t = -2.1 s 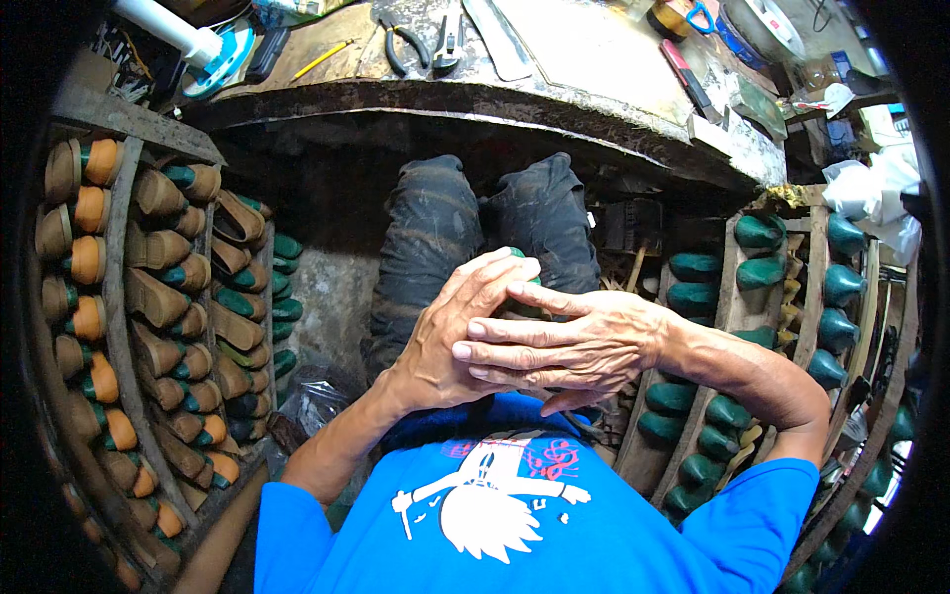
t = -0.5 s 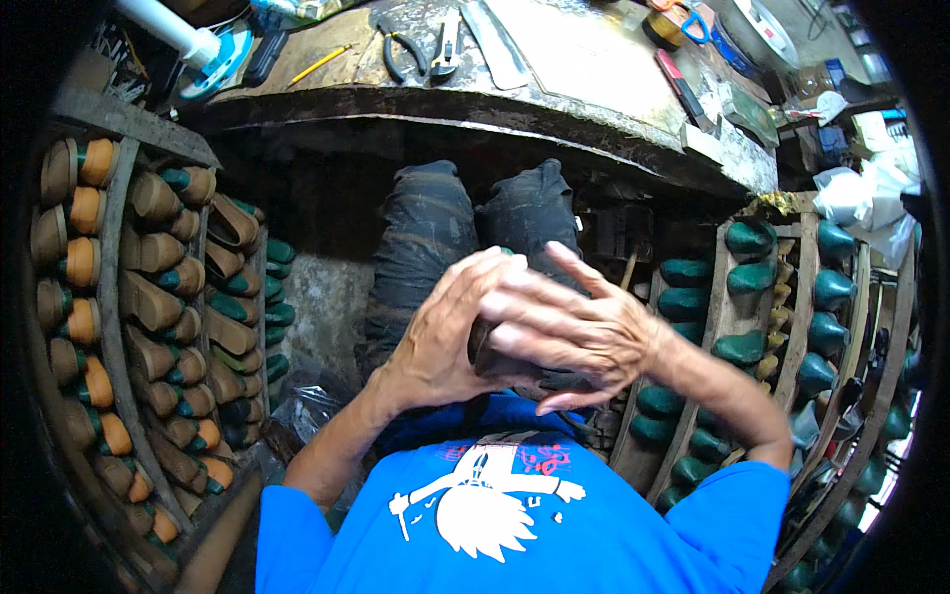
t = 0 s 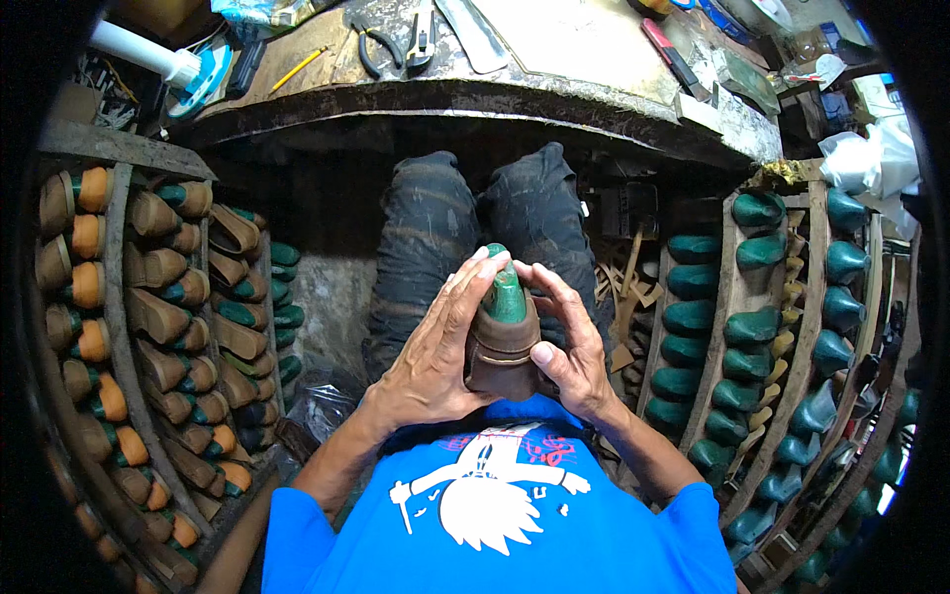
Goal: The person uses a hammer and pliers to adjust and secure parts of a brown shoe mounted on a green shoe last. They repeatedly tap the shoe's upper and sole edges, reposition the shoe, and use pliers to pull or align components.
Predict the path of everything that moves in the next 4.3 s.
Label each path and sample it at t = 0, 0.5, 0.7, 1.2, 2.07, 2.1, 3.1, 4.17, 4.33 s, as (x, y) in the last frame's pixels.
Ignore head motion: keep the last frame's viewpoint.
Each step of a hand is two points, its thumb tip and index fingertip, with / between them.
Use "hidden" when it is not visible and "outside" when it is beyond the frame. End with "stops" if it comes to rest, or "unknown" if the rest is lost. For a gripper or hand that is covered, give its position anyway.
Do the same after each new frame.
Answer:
brown leather shoe on green last: (503, 330) (498, 324) (495, 324) (491, 320) (516, 351) (513, 346) (477, 218) (489, 229) (493, 228)
steel lasting pliers: hidden hidden hidden hidden (575, 392) (589, 388) (595, 1) (635, 215) (636, 219)
left hand: (522, 403)/(495, 263) (527, 360)/(486, 255) (521, 354)/(483, 254) (523, 364)/(458, 249) (506, 378)/(539, 316) (505, 373)/(530, 309) (540, 247)/(555, 152) (542, 268)/(548, 159) (548, 262)/(552, 160)
right hand: (530, 351)/(538, 263) (524, 330)/(495, 241) (520, 327)/(492, 249) (526, 323)/(498, 244) (586, 401)/(585, 396) (598, 395)/(592, 390) (591, 13)/(595, 3) (607, 211)/(605, 212) (603, 217)/(603, 217)

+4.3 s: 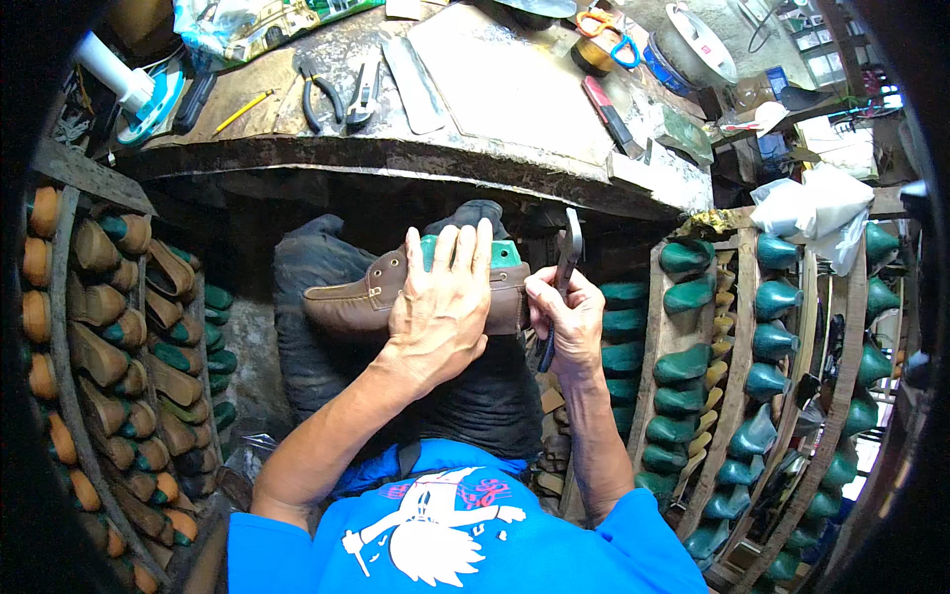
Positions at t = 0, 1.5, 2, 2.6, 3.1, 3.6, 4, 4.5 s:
brown leather shoe on green last: (423, 293) (416, 293) (414, 294) (421, 292) (422, 283) (346, 328) (329, 331) (319, 347)
steel lasting pliers: (563, 282) (554, 281) (531, 307) (581, 310) (589, 206) (516, 57) (489, 46) (429, 303)
left hand: (477, 324)/(482, 227) (472, 323)/(476, 227) (457, 321)/(468, 228) (458, 325)/(474, 230) (457, 316)/(480, 209) (367, 375)/(323, 268) (358, 380)/(300, 283) (318, 383)/(282, 283)
right hand: (530, 282)/(530, 281) (531, 289)/(529, 278) (525, 342)/(523, 340) (546, 342)/(541, 334) (557, 246)/(565, 240) (513, 70)/(518, 62) (494, 59)/(504, 51) (365, 332)/(364, 329)

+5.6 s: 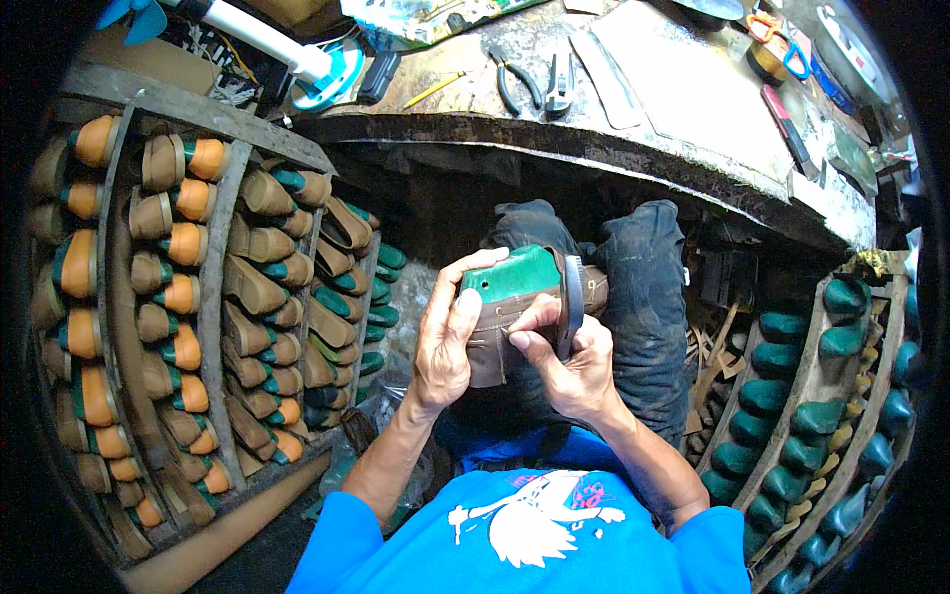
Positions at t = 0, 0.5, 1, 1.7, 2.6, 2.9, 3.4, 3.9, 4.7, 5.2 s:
brown leather shoe on green last: (517, 309) (513, 301) (514, 305) (506, 303) (532, 296) (524, 296) (532, 301) (576, 326) (560, 312) (592, 346)
steel lasting pliers: (572, 312) (563, 306) (559, 301) (558, 282) (529, 351) (588, 363) (551, 360) (769, 158) stops
left hand: (471, 293)/(493, 257) (465, 289)/(489, 253) (478, 295)/(496, 254) (467, 276)/(490, 247) (464, 264)/(490, 242) (465, 263)/(490, 241) (469, 267)/(493, 244) (604, 346)/(572, 264) (581, 325)/(555, 266) (583, 374)/(605, 288)
right hand: (514, 338)/(516, 336) (511, 331)/(512, 328) (516, 334)/(515, 331) (528, 316)/(531, 300) (507, 388)/(512, 379) (538, 407)/(539, 376) (540, 403)/(536, 394) (755, 175)/(774, 165) (588, 283)/(579, 245) (620, 376)/(612, 269)

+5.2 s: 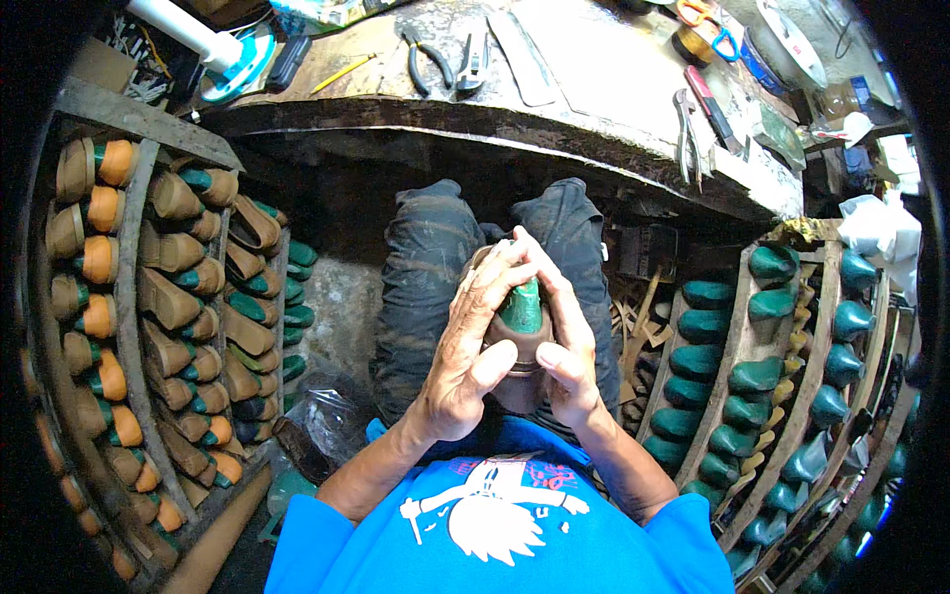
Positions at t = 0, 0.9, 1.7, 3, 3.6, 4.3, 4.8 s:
brown leather shoe on green last: (517, 327) (536, 329) (524, 260) (510, 261) (424, 294) (439, 296) (471, 314)
cobbler's hammer with wooden handle: (649, 300) (647, 311) hidden (645, 281) (602, 319) (685, 267) (623, 286)
left hand: (511, 357)/(524, 266) (519, 356)/(563, 275) (531, 310)/(590, 212) (529, 300)/(583, 211) (458, 379)/(378, 260) (348, 312)/(368, 270) (420, 405)/(418, 309)
right hand: (550, 355)/(529, 247) (652, 269)/(657, 276) (640, 248)/(632, 253) (639, 295)/(623, 267) (594, 319)/(577, 349) (663, 280)/(628, 276) (606, 296)/(597, 278)

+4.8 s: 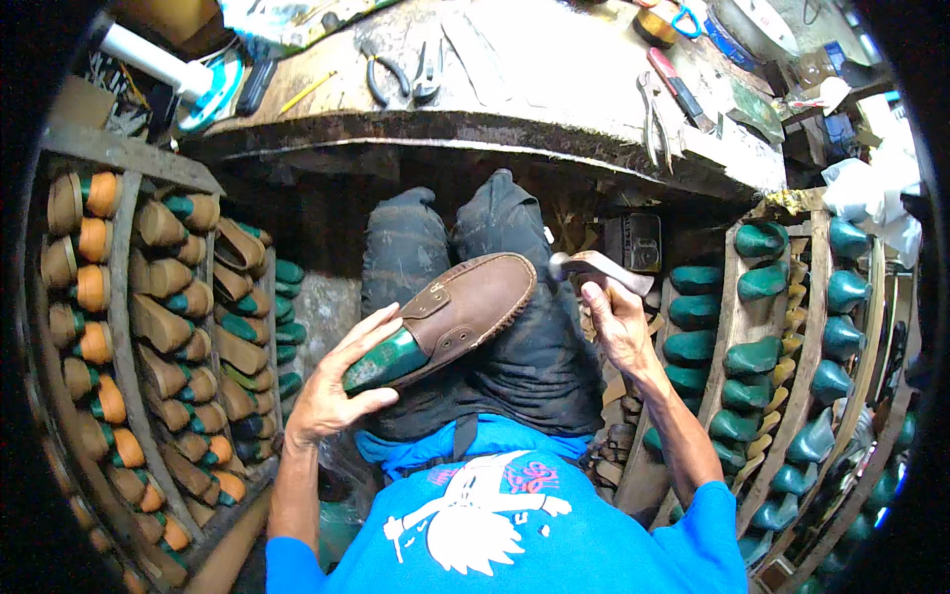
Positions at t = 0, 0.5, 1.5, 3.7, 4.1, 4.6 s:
brown leather shoe on green last: (442, 316) (459, 314) (443, 327) (391, 307) (398, 311) (435, 285)
cobbler's hammer with wooden handle: (600, 278) (624, 266) (736, 277) hidden hidden (641, 295)
left hand: (398, 410)/(390, 316) (471, 357)/(442, 271) (463, 364)/(445, 264) (385, 354)/(322, 287) (381, 350)/(331, 297) (397, 293)/(365, 250)
right hand: (580, 288)/(571, 271) (577, 306)/(566, 285) (731, 307)/(686, 279) (649, 262)/(659, 243) (638, 284)/(641, 257) (657, 134)/(674, 127)

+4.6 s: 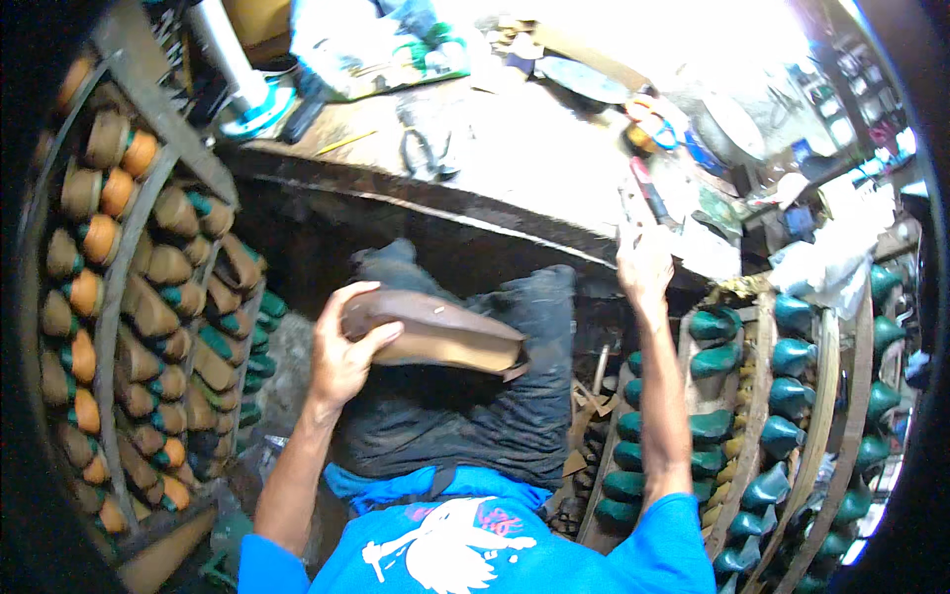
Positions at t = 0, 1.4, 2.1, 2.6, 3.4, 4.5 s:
brown leather shoe on green last: (433, 331) (455, 333) (450, 334) (453, 352) (467, 343) (457, 359)
steel lasting pliers: (629, 220) (473, 350) (463, 381) (453, 379) (459, 376) (462, 416)
left hand: (400, 332)/(377, 291) (427, 329)/(424, 298) (431, 348)/(409, 302) (424, 360)/(422, 326) (432, 357)/(416, 321) (452, 381)/(418, 356)
right hand: (628, 231)/(643, 226) (486, 375)/(489, 394) (473, 419)/(480, 415) (462, 417)/(479, 432) (459, 409)/(470, 404) (480, 452)/(489, 445)

